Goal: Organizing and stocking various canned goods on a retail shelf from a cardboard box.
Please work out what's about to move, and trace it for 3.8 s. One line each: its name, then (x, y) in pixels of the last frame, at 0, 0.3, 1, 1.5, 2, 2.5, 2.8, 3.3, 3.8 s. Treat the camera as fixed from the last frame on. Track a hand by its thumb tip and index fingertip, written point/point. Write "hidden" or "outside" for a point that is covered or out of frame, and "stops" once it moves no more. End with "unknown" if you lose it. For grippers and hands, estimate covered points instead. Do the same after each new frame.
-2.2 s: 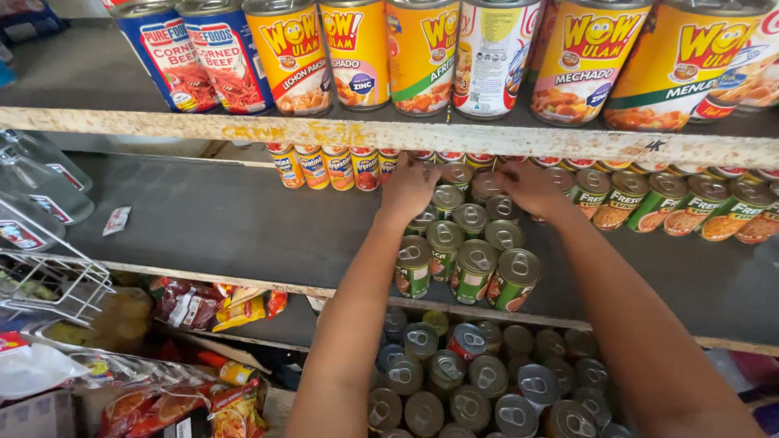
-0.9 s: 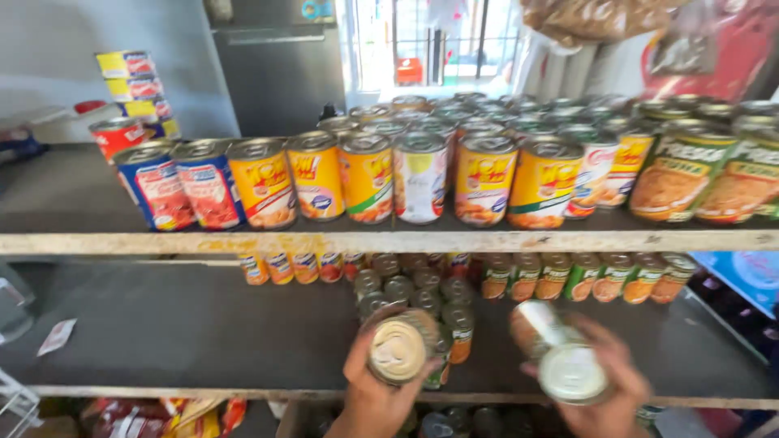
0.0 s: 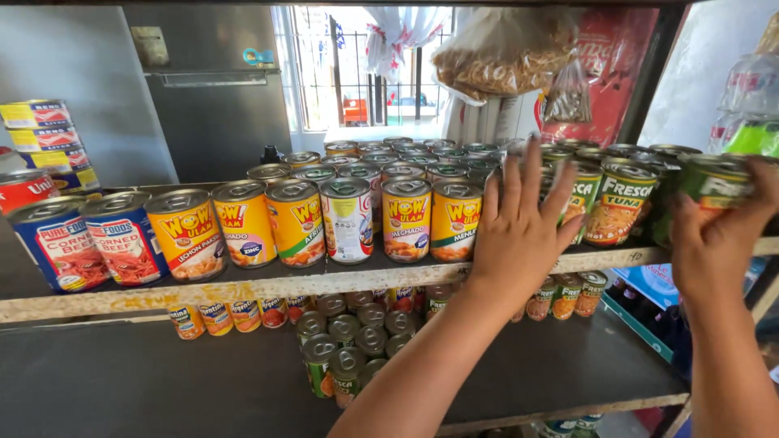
green Fresca tuna can: (710, 197) (665, 189) (648, 193) hidden hidden hidden hidden hidden hidden
green Fresca tuna can: (372, 375) (372, 375) (372, 375) (388, 403) (402, 431) (623, 312) (618, 196) (625, 198) hidden
green Fresca tuna can: (399, 348) (399, 348) (399, 348) (399, 348) (418, 396) (744, 289) (686, 205) (675, 193) hidden
left hand: (581, 216)/(567, 159) (595, 245)/(604, 167) (607, 251)/(621, 177) (395, 404)/(399, 373) outside/(408, 412) (660, 356)/(659, 326) (647, 196)/(643, 151) (633, 223)/(625, 156) (629, 237)/(611, 170)
right hand: (681, 204)/(734, 173) (640, 197)/(691, 162) (632, 200)/(679, 166) (460, 393)/(455, 358) (423, 418)/(431, 388) (740, 311)/(766, 299) (685, 189)/(712, 161) (651, 192)/(688, 160) (659, 197)/(713, 163)

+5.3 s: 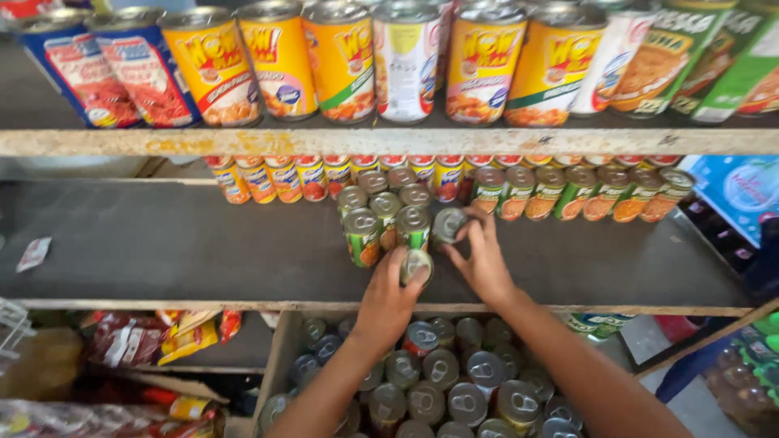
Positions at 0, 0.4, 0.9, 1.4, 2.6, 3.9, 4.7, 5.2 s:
green Fresca tuna can: (415, 268) (499, 286) outside hidden hidden hidden hidden hidden
green Fresca tuna can: (450, 227) (566, 231) outside hidden hidden hidden hidden hidden
green Fresca tuna can: (362, 237) (362, 237) (362, 237) (362, 237) (362, 237) (645, 231) hidden hidden
green Fresca tuna can: (413, 227) (413, 227) (413, 227) (413, 227) (413, 227) outside hidden hidden
left hand: (417, 287)/(424, 267) (519, 311)/(517, 294) outside outside (492, 283)/(516, 273) (683, 286)/(691, 244) outside outside
right hand: (444, 247)/(460, 233) (560, 248)/(621, 240) outside outside (601, 244)/(624, 224) outside outside (745, 102)/outside

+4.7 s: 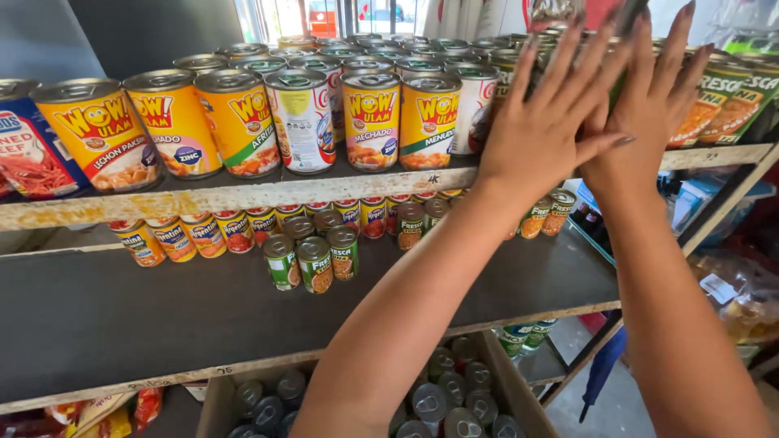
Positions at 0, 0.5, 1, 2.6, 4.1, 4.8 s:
left hand: (626, 119)/(624, 36) (613, 160)/(620, 86) (366, 299)/(378, 271) (757, 59)/outside (663, 121)/(709, 54) (598, 267)/(632, 263)
right hand: (591, 83)/(643, 29) (575, 139)/(597, 88) (425, 287)/(411, 258) unknown

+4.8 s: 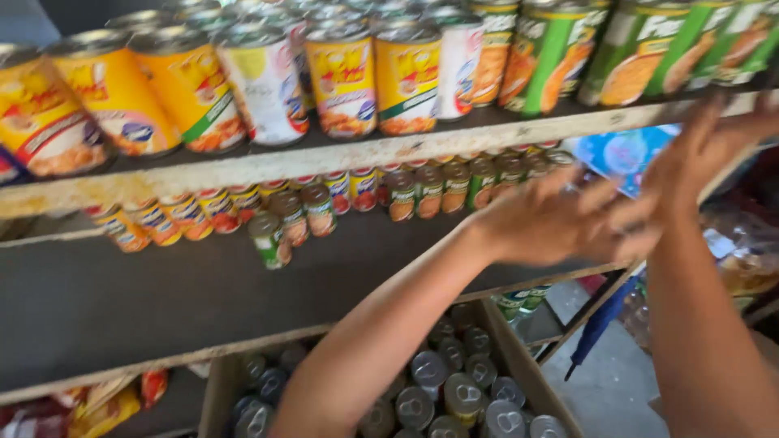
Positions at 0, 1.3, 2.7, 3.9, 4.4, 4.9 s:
green Fresca tuna can: (319, 209) (348, 246) hidden hidden hidden hidden
green Fresca tuna can: (290, 218) (290, 218) (290, 218) (294, 223) (388, 253) hidden
green Fresca tuna can: (428, 191) (428, 191) hidden (433, 193) (460, 227) (711, 58)
left hand: (600, 228)/(635, 223) (289, 253)/(271, 234) (567, 65)/outside (307, 240)/(296, 209) (413, 265)/(387, 232) (701, 2)/outside
right hand: (682, 110)/(758, 84) (347, 252)/(355, 220) (593, 59)/outside (405, 220)/(410, 194) (456, 233)/(481, 202) (740, 26)/outside

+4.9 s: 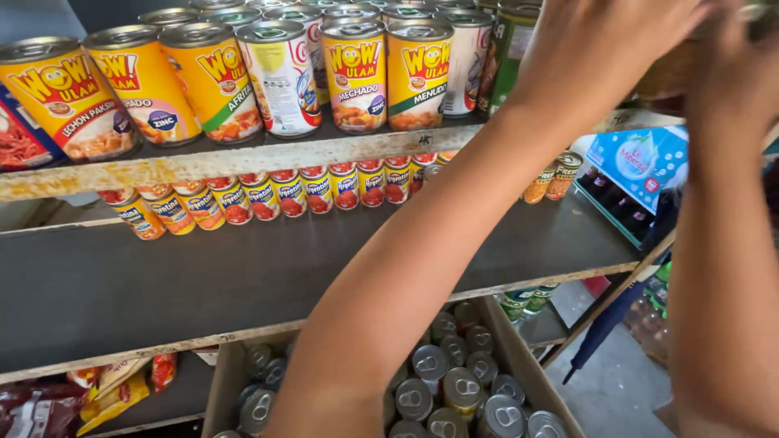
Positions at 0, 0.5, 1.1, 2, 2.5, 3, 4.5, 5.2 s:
green Fresca tuna can: (694, 61) (694, 26) hidden hidden hidden hidden hidden hidden
green Fresca tuna can: (381, 193) (381, 193) (381, 193) (427, 204) (524, 184) hidden hidden hidden
green Fresca tuna can: (457, 183) (457, 183) (457, 183) (462, 209) (631, 170) hidden hidden hidden
green Fresca tuna can: (480, 182) (480, 182) (480, 182) (480, 182) hidden hidden (486, 189) (509, 219)
green Fresca tuna can: (504, 181) (504, 181) (504, 181) (504, 181) hidden hidden (513, 186) (537, 216)
left hand: (671, 8)/outside (649, 44)/outside (624, 154)/(664, 114) (438, 225)/(435, 201) (560, 199)/(550, 168) unknown
right hand: (716, 30)/outside (664, 37)/outside (629, 111)/(694, 86) (459, 221)/(468, 195) (643, 148)/(676, 127) (756, 14)/outside (520, 206)/(526, 167) (531, 216)/(552, 193)

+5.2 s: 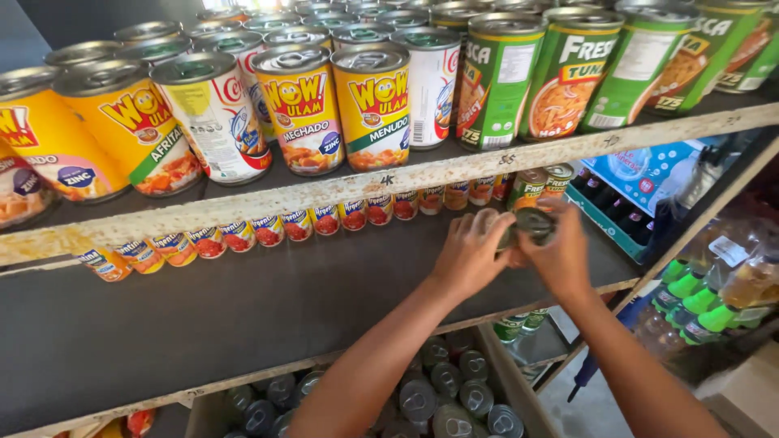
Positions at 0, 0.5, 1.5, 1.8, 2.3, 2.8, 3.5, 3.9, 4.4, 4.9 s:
pair of green Fresca tuna cans: (540, 186) (540, 186) (540, 186) (540, 186) (540, 186) (535, 198) (530, 197) (507, 205) (376, 310) (372, 310)
left hand: (506, 250)/(513, 218) outside (743, 55)/outside (726, 65)/outside (536, 257)/(583, 242) (403, 341)/(413, 308) (395, 343)/(405, 315) (396, 341)/(401, 313) (394, 336)/(351, 289) (358, 344)/(334, 305)

